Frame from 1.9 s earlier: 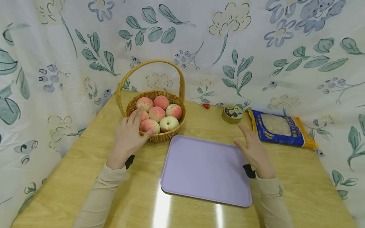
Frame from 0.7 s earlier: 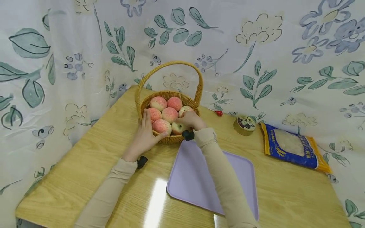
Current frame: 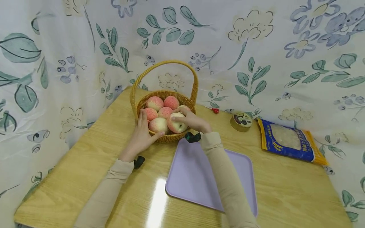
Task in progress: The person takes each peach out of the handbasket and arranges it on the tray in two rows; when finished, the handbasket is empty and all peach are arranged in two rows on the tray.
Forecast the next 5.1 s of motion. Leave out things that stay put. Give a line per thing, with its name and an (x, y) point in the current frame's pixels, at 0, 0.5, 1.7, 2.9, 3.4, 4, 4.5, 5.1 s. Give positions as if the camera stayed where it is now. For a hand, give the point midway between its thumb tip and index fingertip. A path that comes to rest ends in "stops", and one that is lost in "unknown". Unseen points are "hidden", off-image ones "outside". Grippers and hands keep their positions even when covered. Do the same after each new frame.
pale yellow and pink peach: (177, 123) (191, 126) (192, 144) (197, 148) stops
rosy pink peach: (159, 126) (159, 126) (159, 126) (159, 126) (158, 126) (161, 121) (188, 113) (215, 128)
right hand: (168, 116) (184, 123) (185, 143) (167, 117) (156, 118) (158, 112) (188, 105) (208, 125)

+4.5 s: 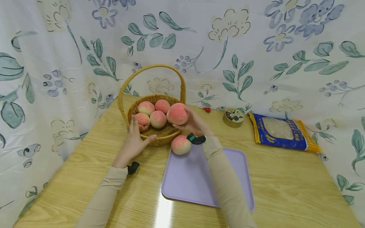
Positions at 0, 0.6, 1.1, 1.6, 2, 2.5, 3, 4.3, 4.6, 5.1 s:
rosy pink peach: (177, 114) (205, 127) (203, 138) (201, 146) (203, 146) stops
pink and cream peach: (158, 119) (158, 119) (158, 119) (158, 119) (158, 119) (158, 119) (158, 119) (160, 127) (160, 131) (160, 131)
right hand: (176, 106) (198, 124) (198, 135) (195, 143) (198, 143) (196, 115) (172, 106) (154, 128) (152, 129) (151, 131)

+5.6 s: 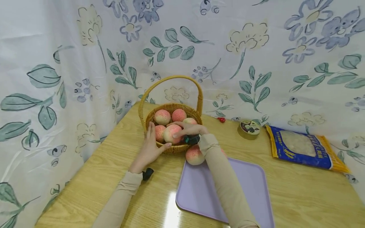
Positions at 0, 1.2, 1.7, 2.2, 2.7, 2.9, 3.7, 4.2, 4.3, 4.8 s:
pink and cream peach: (173, 134) (239, 154) (237, 161) (237, 164) stops
right hand: (167, 131) (233, 148) (232, 156) (235, 153) (231, 135) (217, 128) (182, 122) (165, 123) (164, 124) (160, 132)

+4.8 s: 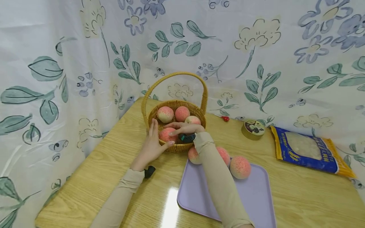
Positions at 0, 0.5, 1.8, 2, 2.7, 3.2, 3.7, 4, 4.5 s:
speckled pink peach: (169, 135) (169, 133) (212, 126) (230, 129) (274, 159) (269, 167) (264, 169) stops
right hand: (163, 131) (161, 129) (206, 118) (222, 121) (264, 149) (257, 160) (255, 153) (249, 134) (207, 115)

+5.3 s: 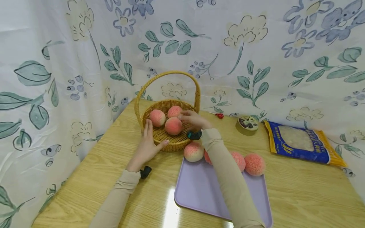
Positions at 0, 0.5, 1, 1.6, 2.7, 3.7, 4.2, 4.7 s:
pink and cream peach: (173, 126) (160, 133) (161, 132) (169, 128) (190, 169) stops
right hand: (175, 114) (156, 128) (154, 126) (163, 120) (181, 161) (188, 163) (192, 159) (191, 135)

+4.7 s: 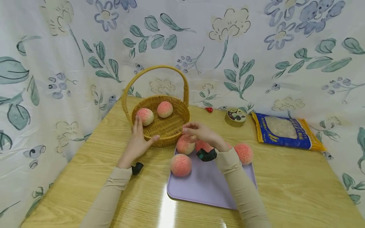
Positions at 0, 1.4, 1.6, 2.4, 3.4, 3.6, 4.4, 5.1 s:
pink and cream peach: (145, 117) (145, 117) (144, 125) (154, 117) (195, 131) (202, 139) (204, 167) (203, 168)
right hand: (179, 130) (141, 112) (136, 117) (145, 108) (188, 122) (193, 129) (196, 158) (200, 158)

